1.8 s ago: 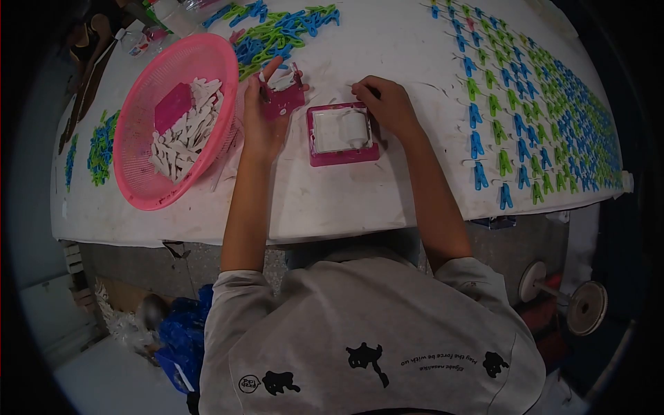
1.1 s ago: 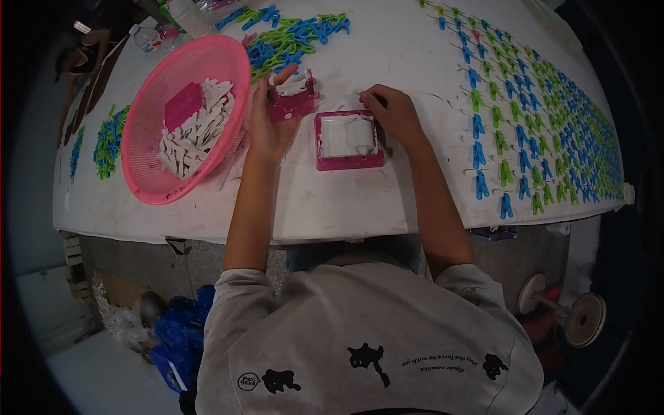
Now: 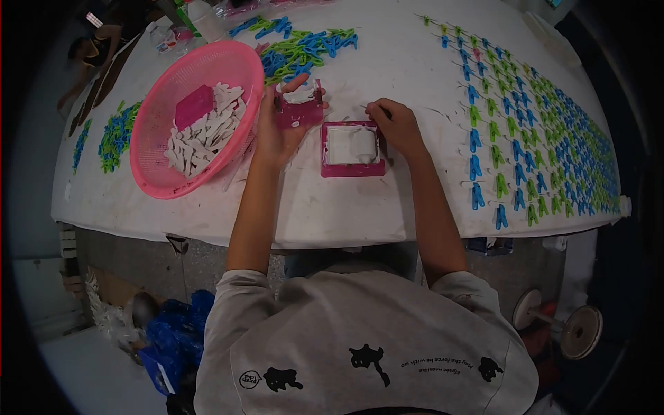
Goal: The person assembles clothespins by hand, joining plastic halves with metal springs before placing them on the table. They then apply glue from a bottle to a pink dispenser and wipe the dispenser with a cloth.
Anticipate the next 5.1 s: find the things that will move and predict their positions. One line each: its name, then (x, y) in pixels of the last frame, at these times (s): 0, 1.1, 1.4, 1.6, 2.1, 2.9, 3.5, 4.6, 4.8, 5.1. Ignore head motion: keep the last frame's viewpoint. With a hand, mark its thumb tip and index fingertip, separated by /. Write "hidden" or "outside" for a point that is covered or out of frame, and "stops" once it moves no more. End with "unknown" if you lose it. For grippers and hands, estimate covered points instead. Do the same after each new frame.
small pink dispenser top with roller: (299, 106) (195, 231) (185, 209) (169, 207) (147, 202) stops
white glue bottle with red cap: (206, 21) (206, 21) (206, 21) (206, 21) (206, 21) (206, 21) (124, 2) (110, 189) (114, 189) (119, 191)
left hand: (265, 85)/(303, 76) (159, 241)/(181, 219) (137, 211)/(165, 200) (124, 202)/(150, 197) (113, 225)/(111, 224) (200, 366)/(212, 371) (145, 320)/(153, 321) (100, 199)/(104, 150) (100, 197)/(106, 149) (95, 191)/(98, 145)
right hand: (371, 106)/(370, 112) (374, 179)/(377, 108) (373, 182)/(377, 108) (375, 182)/(372, 107) (381, 242)/(409, 204) (177, 4)/outside (96, 12)/outside (66, 149)/(91, 138) (71, 143)/(96, 139) (78, 138)/(89, 141)

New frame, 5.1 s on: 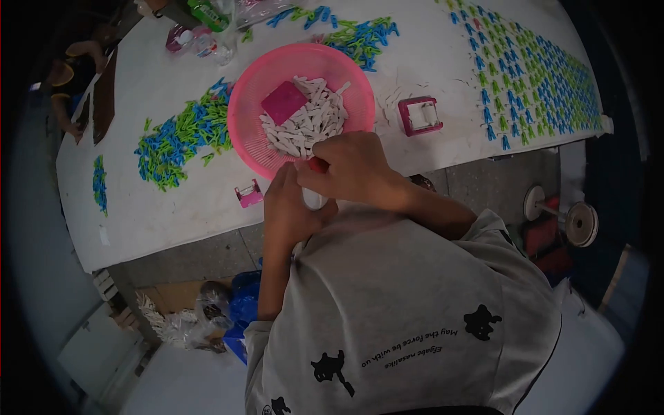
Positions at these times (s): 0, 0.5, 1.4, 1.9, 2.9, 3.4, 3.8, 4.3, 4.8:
white glue bottle with red cap: (312, 192) (308, 224) (312, 201) (310, 218) (306, 242) (304, 236) (305, 230) (311, 210) (316, 206)
left hand: (328, 199)/(310, 167) (315, 243)/(326, 198) (322, 227)/(315, 181) (326, 253)/(334, 206) (316, 271)/(333, 232) (318, 263)/(329, 216) (318, 255)/(327, 216) (326, 241)/(324, 197) (325, 242)/(325, 195)
right hand: (309, 169)/(329, 168) (309, 200)/(320, 193) (305, 184)/(322, 178) (312, 204)/(332, 190) (316, 241)/(315, 217) (326, 235)/(308, 206) (319, 231)/(305, 207) (305, 206)/(317, 191) (301, 198)/(309, 193)

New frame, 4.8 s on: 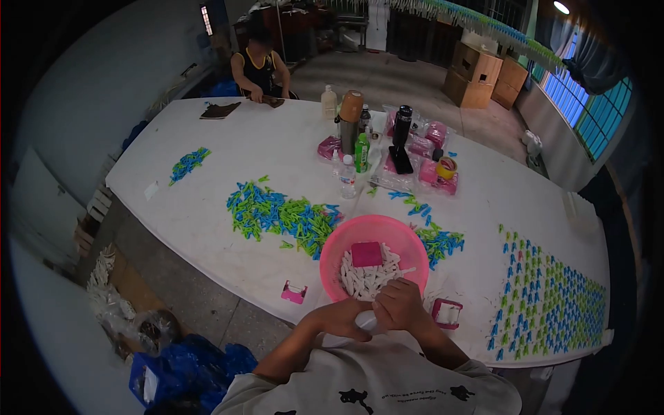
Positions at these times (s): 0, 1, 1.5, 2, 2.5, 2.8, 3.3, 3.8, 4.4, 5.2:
pink dispenser base tray with roller: (446, 313) (446, 313) (446, 313) (446, 313) (451, 310) (452, 309) (452, 310) (461, 300) (378, 289) (304, 306)
white glue bottle with red cap: (363, 322) (371, 319) (361, 308) (372, 256) (360, 252) (358, 251) (360, 257) (335, 261) (245, 248) (245, 255)
left hand: (363, 340)/(379, 316) (377, 334)/(374, 308) (392, 311)/(396, 289) (387, 249)/(375, 228) (367, 236)/(354, 222) (365, 236)/(351, 221) (369, 244)/(353, 230) (341, 250)/(330, 236) (256, 244)/(244, 236) (248, 273)/(230, 267)
right hand: (376, 304)/(381, 304) (386, 300)/(392, 303) (409, 288)/(411, 297) (468, 316)/(480, 302) (454, 327)/(469, 300) (456, 328)/(468, 299) (454, 326)/(462, 300) (460, 322)/(472, 295) (389, 318)/(407, 282) (319, 333)/(333, 304)

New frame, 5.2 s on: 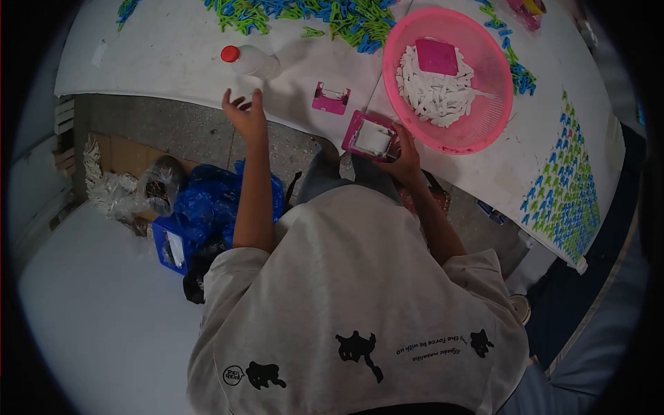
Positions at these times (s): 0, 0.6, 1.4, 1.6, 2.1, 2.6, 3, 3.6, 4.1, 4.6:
small pink dispenser top with roller: (331, 99) (332, 99) (277, 115) (267, 120) (290, 104) (309, 107) (307, 128) (306, 137) (307, 107) (325, 104)
pink dispenser base tray with roller: (371, 137) (376, 131) (337, 111) (330, 103) (341, 104) stops
left hand: (262, 88)/(230, 87) (345, 110)/(310, 95) (292, 123)/(256, 113) (286, 133)/(246, 119) (309, 123)/(260, 99) (288, 123)/(265, 103) (273, 138)/(307, 116) (274, 158)/(310, 118) (313, 129)/(301, 87) (324, 124)/(327, 82)
right hand: (375, 163)/(395, 122) (382, 158)/(396, 118) (349, 135)/(356, 94) (342, 126)/(346, 84) (320, 116)/(315, 108) (329, 110)/(324, 109) (327, 120)/(322, 122) (326, 123)/(318, 121) (373, 137)/(368, 137) (379, 142)/(378, 143)

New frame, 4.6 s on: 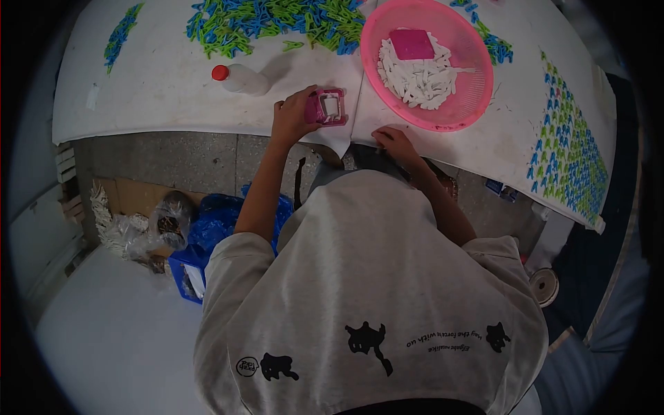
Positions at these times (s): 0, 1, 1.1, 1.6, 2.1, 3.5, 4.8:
left hand: (318, 127)/(314, 86) (321, 126)/(323, 88) (321, 126)/(324, 88) (321, 125)/(325, 89) (320, 125)/(324, 90) (317, 126)/(296, 96) (312, 122)/(299, 118)
right hand: (374, 135)/(374, 136) (375, 136)/(374, 136) (376, 136)/(374, 136) (375, 135)/(374, 137) (376, 134)/(375, 137) (353, 130)/(357, 116) (333, 126)/(333, 86)

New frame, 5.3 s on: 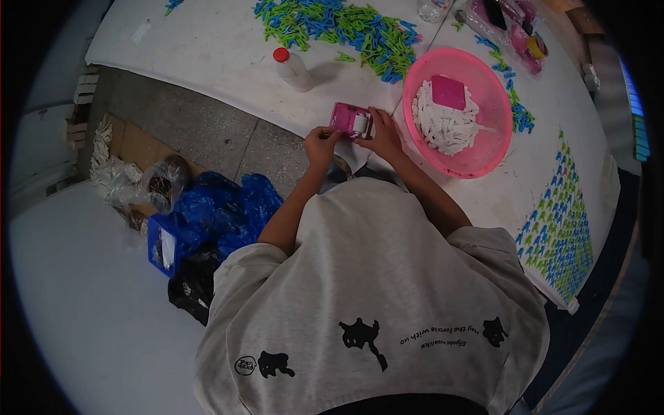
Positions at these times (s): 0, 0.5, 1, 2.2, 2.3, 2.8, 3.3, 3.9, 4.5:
small pink dispenser top with roller: (344, 119) (345, 119) (344, 121) (337, 80) (339, 76) (350, 67) (341, 82) (340, 103) hidden
pink dispenser base tray with roller: (359, 123) (360, 123) (358, 123) (352, 91) (353, 86) (366, 79) (356, 91) (347, 109) (327, 101)
left hand: (339, 131)/(334, 130) (353, 136)/(348, 134) (330, 131)/(330, 126) (314, 99)/(319, 88) (315, 96)/(320, 85) (326, 86)/(330, 76) (314, 100)/(319, 90) (216, 95)/(224, 97) (162, 63)/(170, 63)
right hand: (357, 142)/(370, 107) (357, 141)/(370, 107) (357, 144)/(370, 104) (348, 110)/(372, 73) (349, 106)/(373, 67) (363, 99)/(388, 60) (351, 113)/(376, 78) (345, 128)/(367, 97) (245, 94)/(260, 74)

